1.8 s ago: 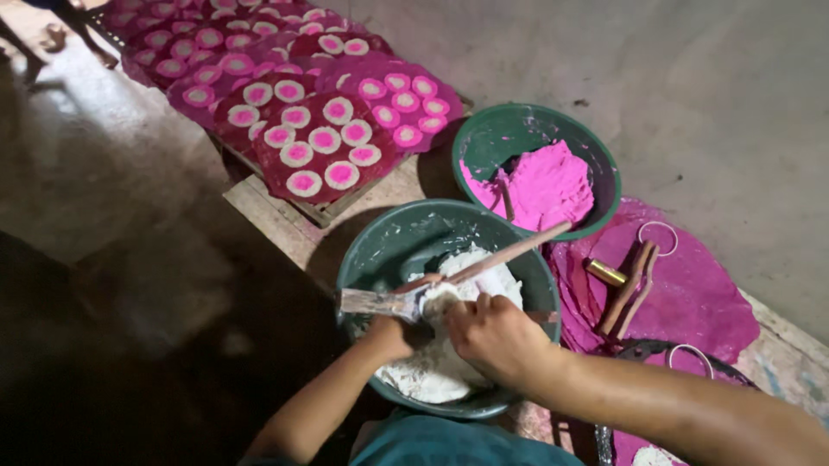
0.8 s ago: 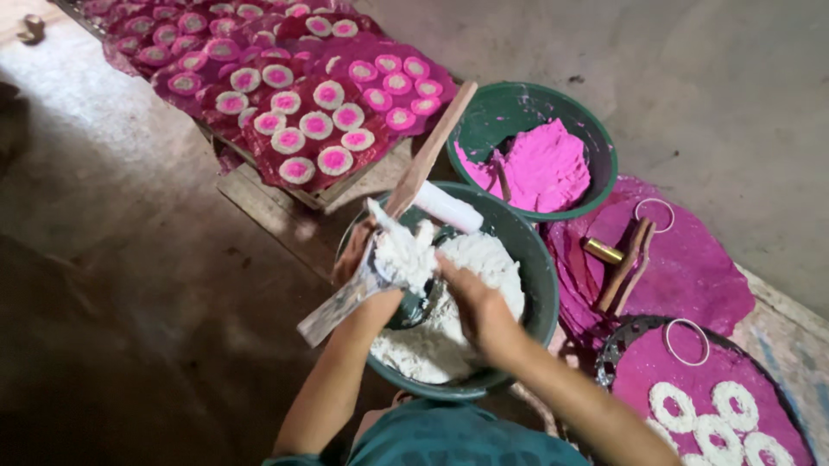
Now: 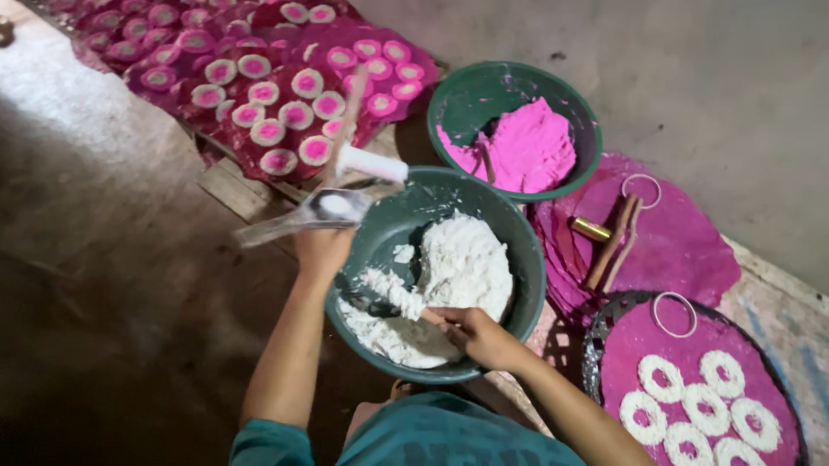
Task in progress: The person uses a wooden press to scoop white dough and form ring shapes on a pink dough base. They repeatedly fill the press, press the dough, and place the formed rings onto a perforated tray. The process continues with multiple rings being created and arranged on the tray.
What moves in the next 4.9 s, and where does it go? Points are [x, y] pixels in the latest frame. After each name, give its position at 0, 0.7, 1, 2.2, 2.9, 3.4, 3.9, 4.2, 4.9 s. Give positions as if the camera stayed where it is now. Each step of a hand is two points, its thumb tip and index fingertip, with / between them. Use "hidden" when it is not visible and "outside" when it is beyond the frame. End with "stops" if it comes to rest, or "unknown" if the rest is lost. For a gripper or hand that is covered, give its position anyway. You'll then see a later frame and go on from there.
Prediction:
wooden press for white dough: [337, 194] outside outside outside outside [820, 430] [773, 365] [730, 349] [725, 338]
wood-handled knife for white dough: [421, 312] [466, 314] stops
thin pale ring mold: [674, 315] [674, 315] [674, 315] [674, 315] [625, 352] [667, 368] hidden hidden hidden
round black perforated tray with pink liner: [689, 392] [689, 392] [689, 392] [729, 407] [758, 399] stops
left hand: [355, 219]/[343, 202] outside/[684, 436] outside [631, 416]/[612, 363] [655, 387]/[676, 320] [721, 376]/[715, 308] [699, 267]/[711, 275] [655, 262]/[668, 270] [667, 250]/[676, 260]
right hand: [443, 326]/[426, 308] outside outside outside outside outside [828, 402]/[792, 453] [780, 381]/[760, 424] [762, 369]/[744, 394]

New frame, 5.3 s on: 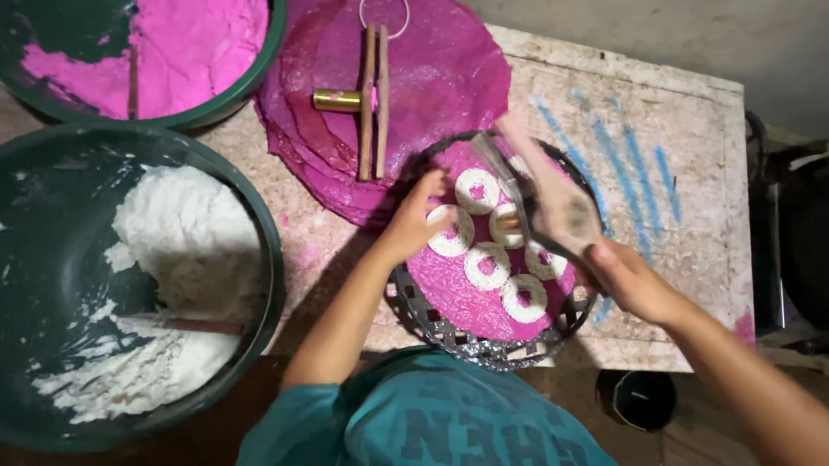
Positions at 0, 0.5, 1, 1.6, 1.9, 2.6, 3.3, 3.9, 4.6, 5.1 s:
wooden press for white dough: [554, 211] [643, 252] [628, 269] [501, 293] [472, 275] [459, 264] [632, 220] [623, 245] [565, 320] [565, 320]
wooden press for pink dough: [370, 101] [370, 101] [370, 101] [370, 101] [370, 101] [370, 101] [370, 101] [370, 101] [370, 101] [356, 116]
thin pale ring mold: hidden [460, 235] [451, 284] [449, 285] [448, 285] [448, 285] [451, 280] [333, 303] [256, 345] [256, 345]
left hand: [455, 209]/[455, 180] [456, 272]/[446, 207] [450, 315]/[442, 252] [395, 202]/[432, 212] [355, 203]/[388, 219] [347, 192]/[375, 212] [467, 304]/[429, 246] [361, 304]/[304, 277] [109, 412]/[144, 357] [185, 213]/[203, 170]
right hand: [596, 244]/[577, 268] [680, 308]/[606, 289] [667, 321]/[595, 303] [538, 281]/[532, 324] [505, 270]/[516, 295] [482, 264]/[487, 266] [667, 265]/[614, 276] [610, 272]/[640, 279] [340, 145]/[382, 107] [368, 192]/[388, 154]

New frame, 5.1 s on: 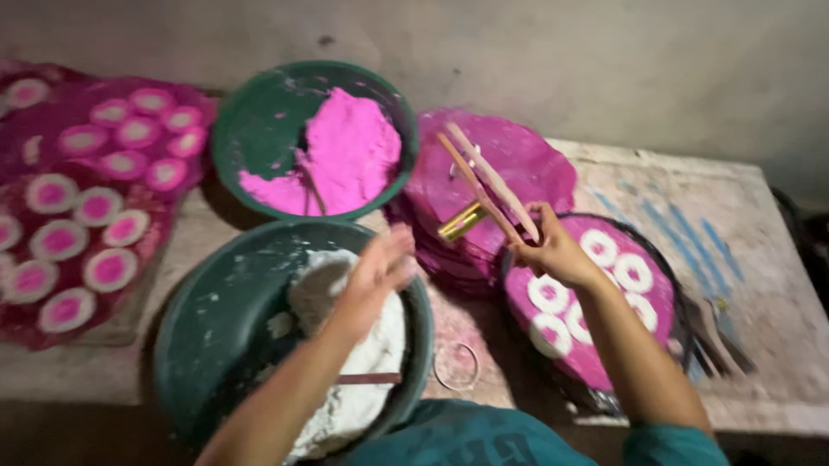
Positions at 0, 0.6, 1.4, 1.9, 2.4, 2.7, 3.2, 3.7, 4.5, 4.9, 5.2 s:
wooden press for pink dough: [487, 192] [601, 285] [561, 259] [509, 425] [361, 442] [245, 370] [199, 197] [245, 199] [255, 236] [283, 294] [254, 249]
wood-handled knife for pink dough: [312, 185] [312, 185] [312, 185] [312, 185] [312, 185] [312, 185] [288, 168] [316, 171] [364, 199] [335, 302] [349, 256]
left hand: [409, 262]/[410, 232] [545, 197]/[551, 221] [528, 191]/[529, 212] [519, 426]/[522, 388] [331, 442]/[342, 421] [198, 416]/[245, 367] [227, 208]/[227, 199] [273, 207]/[273, 212] [248, 238]/[228, 210] [302, 316]/[285, 288] [279, 271]/[250, 247]
right hand: [514, 245]/[522, 216] [640, 294]/[631, 336] [599, 272]/[594, 294] [573, 424]/[563, 346] [426, 433]/[439, 397] [342, 270]/[333, 250] [303, 185]/[301, 170] [334, 192]/[307, 174] [389, 200]/[371, 192] [381, 310]/[338, 295] [397, 281]/[360, 248]

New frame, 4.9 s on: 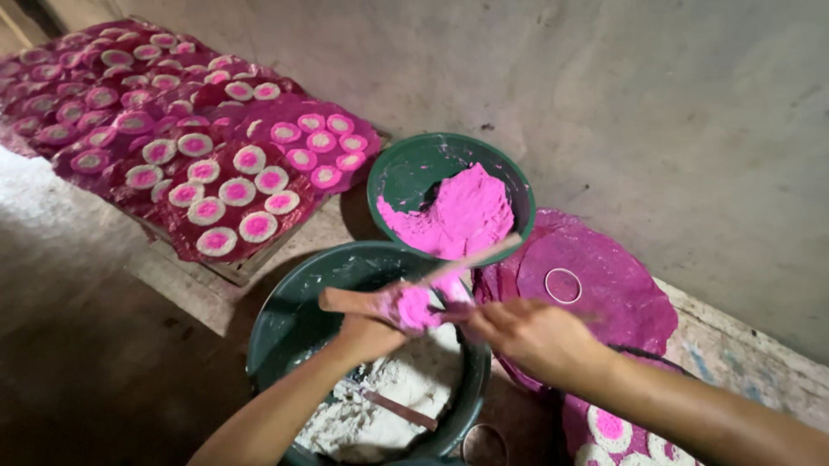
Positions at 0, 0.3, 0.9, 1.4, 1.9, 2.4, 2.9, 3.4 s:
wooden press for pink dough: [412, 295] [408, 253] [416, 247] [441, 292] [426, 306] [368, 265] [396, 243] [395, 217]
wood-handled knife for pink dough: [466, 315] [488, 287] [474, 299] [494, 307] [490, 324] [483, 293] [460, 295] [491, 211]
left hand: [425, 317]/[420, 290] [425, 275]/[414, 247] [416, 263]/[408, 243] [443, 307]/[438, 264] [427, 314]/[429, 277] [387, 277]/[377, 243] [395, 253]/[384, 230] [397, 264]/[402, 251]
right hand: [502, 338]/[474, 309] [521, 323]/[502, 284] [489, 332]/[480, 300] [516, 334]/[501, 316] [539, 348]/[509, 314] [519, 330]/[494, 286] [467, 317]/[460, 287] [505, 213]/[489, 191]

